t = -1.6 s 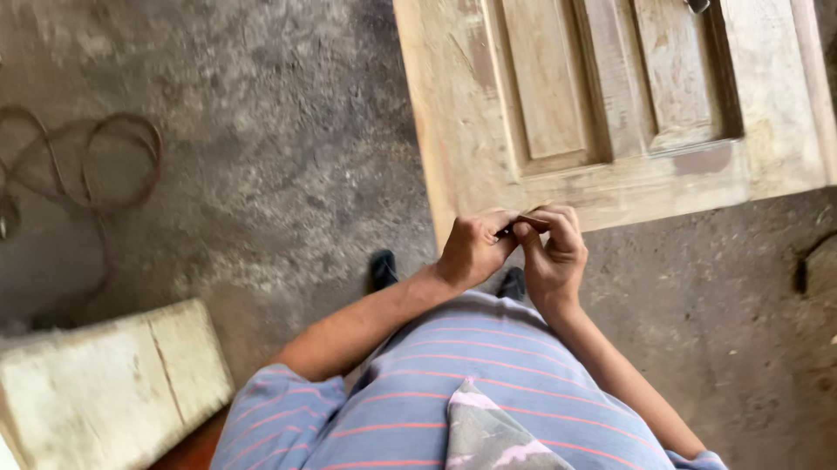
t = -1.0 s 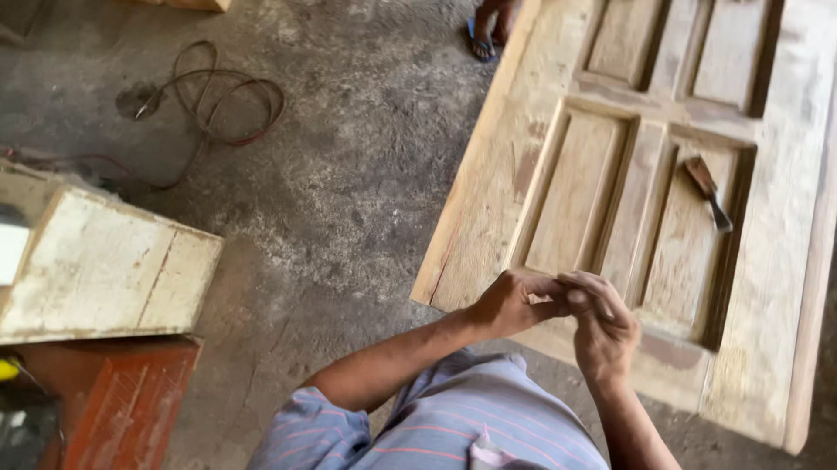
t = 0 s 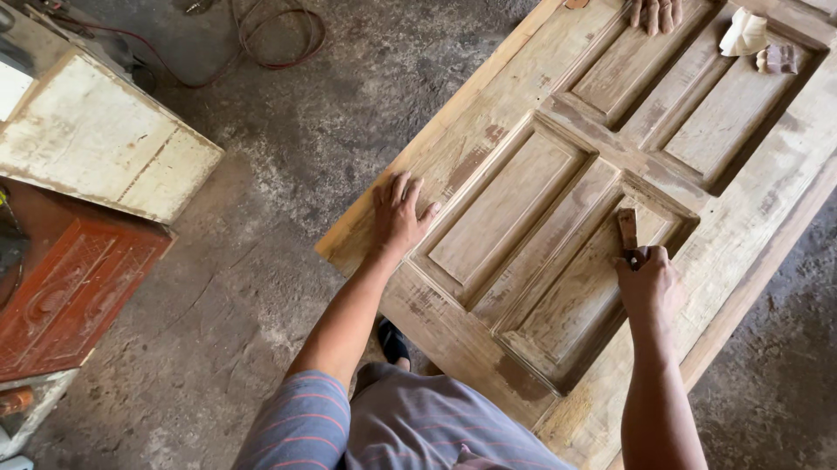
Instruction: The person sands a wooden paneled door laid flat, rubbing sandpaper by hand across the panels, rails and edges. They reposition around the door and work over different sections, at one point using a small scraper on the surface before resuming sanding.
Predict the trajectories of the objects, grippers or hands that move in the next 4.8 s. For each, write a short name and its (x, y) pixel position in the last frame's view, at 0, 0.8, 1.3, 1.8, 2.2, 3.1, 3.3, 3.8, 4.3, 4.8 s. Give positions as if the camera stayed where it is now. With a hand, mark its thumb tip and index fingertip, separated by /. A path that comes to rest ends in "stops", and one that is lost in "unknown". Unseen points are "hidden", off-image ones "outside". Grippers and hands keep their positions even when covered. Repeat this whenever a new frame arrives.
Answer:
small wooden-handled scraper: (629, 239) (531, 228) (496, 230) (478, 239) stops
folded piece of sandpaper: (637, 257) (545, 252) (512, 246) (572, 222) (551, 216) (557, 219) (558, 220) (557, 220) (555, 220) (550, 224)
left hand: (437, 205)/(418, 179) (430, 196)/(409, 173) (445, 198)/(418, 170) (443, 193)/(416, 165) (440, 173)/(410, 153) (441, 176)/(408, 153) (442, 176)/(409, 152) (441, 176)/(408, 152) (441, 178)/(413, 151) (437, 163)/(408, 134)
right hand: (615, 261)/(643, 261) (526, 258)/(539, 249) (496, 252)/(508, 243) (563, 219)/(564, 214) (544, 214)/(550, 210) (547, 216)/(553, 212) (549, 216)/(554, 212) (547, 218)/(553, 215) (546, 221)/(549, 214) (544, 218)/(546, 213)

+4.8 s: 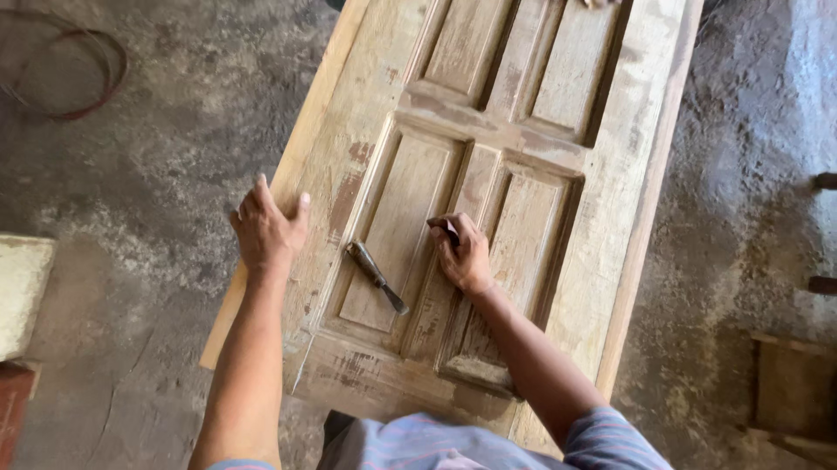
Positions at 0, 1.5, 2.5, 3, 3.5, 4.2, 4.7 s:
folded piece of sandpaper: (445, 230) (418, 125) (409, 116) (446, 125) (409, 115) (402, 112) hidden
left hand: (304, 196)/(256, 174) (310, 198)/(272, 188) (311, 193)/(275, 190) (313, 195)/(277, 192) (313, 196)/(276, 194) (301, 194)/(265, 186) (301, 192)/(266, 187)
right hand: (437, 226)/(438, 220) (423, 122)/(440, 120) (419, 112)/(427, 110) (434, 122)/(442, 116) (434, 131)/(443, 129) (410, 123)/(412, 102) (415, 121)/(420, 105)

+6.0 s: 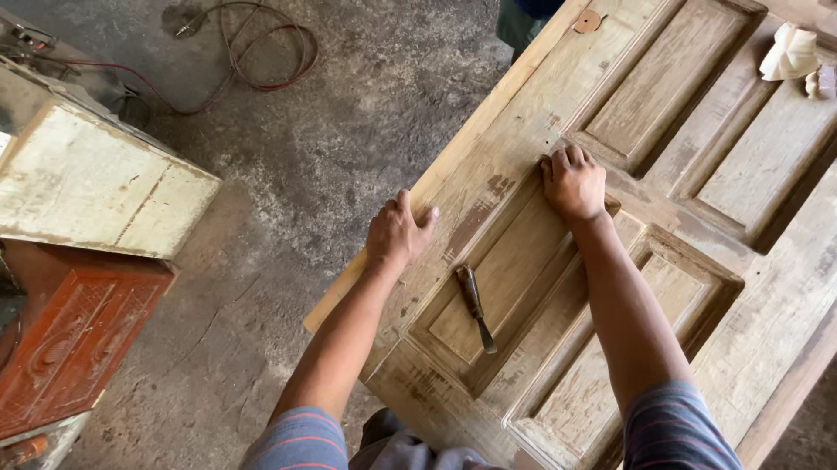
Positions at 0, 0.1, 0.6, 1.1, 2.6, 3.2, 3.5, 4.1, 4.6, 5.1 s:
folded piece of sandpaper: (547, 162) (546, 160) (545, 163) (560, 178) (574, 174) (551, 171) (542, 187) (555, 170) (582, 180) (551, 166)
right hand: (542, 162)/(553, 156) (542, 161)/(553, 159) (547, 163)/(557, 161) (548, 171)/(561, 170) (583, 178)/(587, 174) (554, 180)/(564, 177) (541, 186)/(549, 187) (552, 177)/(546, 181) (576, 174)/(578, 175) (558, 168)/(567, 165)

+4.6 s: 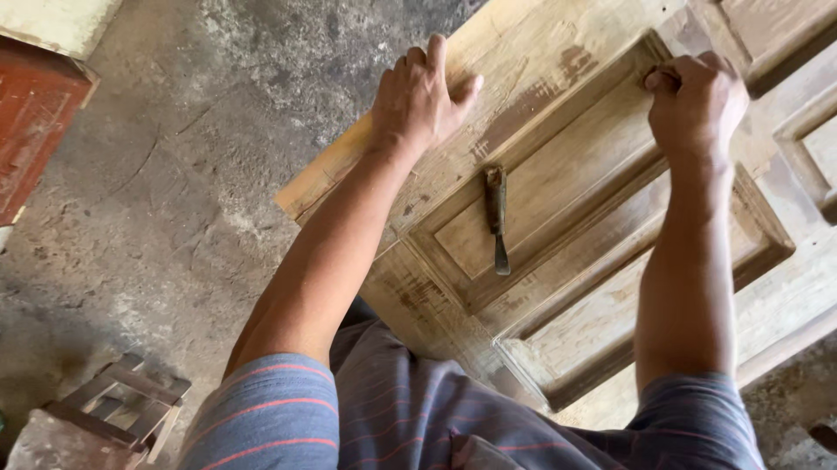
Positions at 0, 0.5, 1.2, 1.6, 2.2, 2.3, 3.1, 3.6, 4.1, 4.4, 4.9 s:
small wooden-handled scraper: (497, 218) (497, 218) (497, 218) (509, 223) (511, 374) (520, 399) (632, 413) (744, 436) (775, 419) (664, 367) (657, 302)
folded piece of sandpaper: (663, 77) (633, 46) (604, 348) (530, 440) outside outside outside outside outside outside outside
left hand: (475, 79)/(434, 49) (474, 75)/(434, 42) (486, 71)/(456, 26) (499, 222)/(526, 216) (511, 364)/(508, 343) (515, 383)/(518, 365) (615, 402)/(620, 381) (706, 422)/(726, 396) (736, 403)/(741, 385) (648, 354)/(636, 340) (647, 298)/(633, 279)
right hand: (660, 66)/(660, 69) (640, 51)/(653, 50) (600, 343)/(604, 343) (523, 432)/(530, 435) outside outside outside outside outside outside outside

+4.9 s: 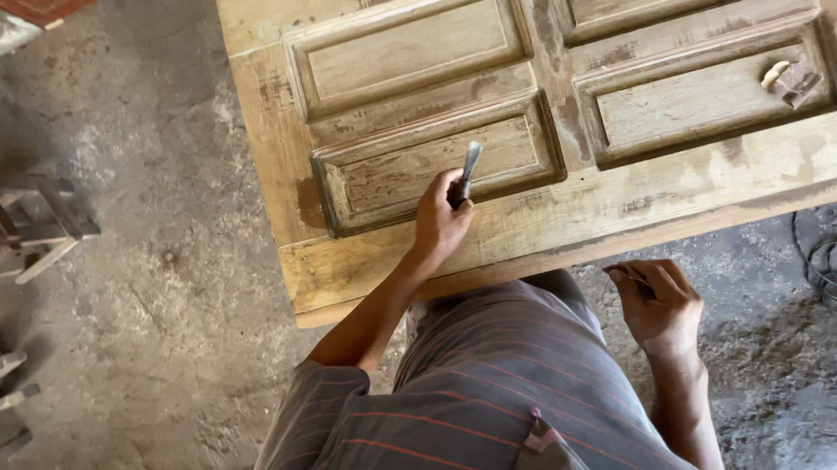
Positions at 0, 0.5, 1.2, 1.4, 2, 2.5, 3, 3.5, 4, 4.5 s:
small wooden-handled scraper: (464, 179) (584, 125) (626, 124) stops
folded piece of sandpaper: (630, 277) (665, 197) (585, 168) (566, 184) (517, 217) (502, 247) (526, 235) (516, 229) (491, 189) (442, 137)
left hand: (469, 197)/(462, 170) (586, 150)/(580, 125) (590, 207)/(557, 153) (565, 202)/(535, 145) (533, 244)/(521, 179) (485, 240)/(492, 217) (526, 236)/(514, 200) (520, 256)/(505, 216) (480, 212)/(489, 179) (450, 145)/(450, 132)
right hand: (617, 269)/(623, 264) (648, 196)/(655, 191) (586, 170)/(582, 157) (567, 192)/(559, 165) (525, 204)/(524, 193) (519, 241)/(527, 229) (530, 233)/(530, 231) (520, 249)/(524, 251) (552, 223)/(554, 203) (667, 143)/(689, 131)

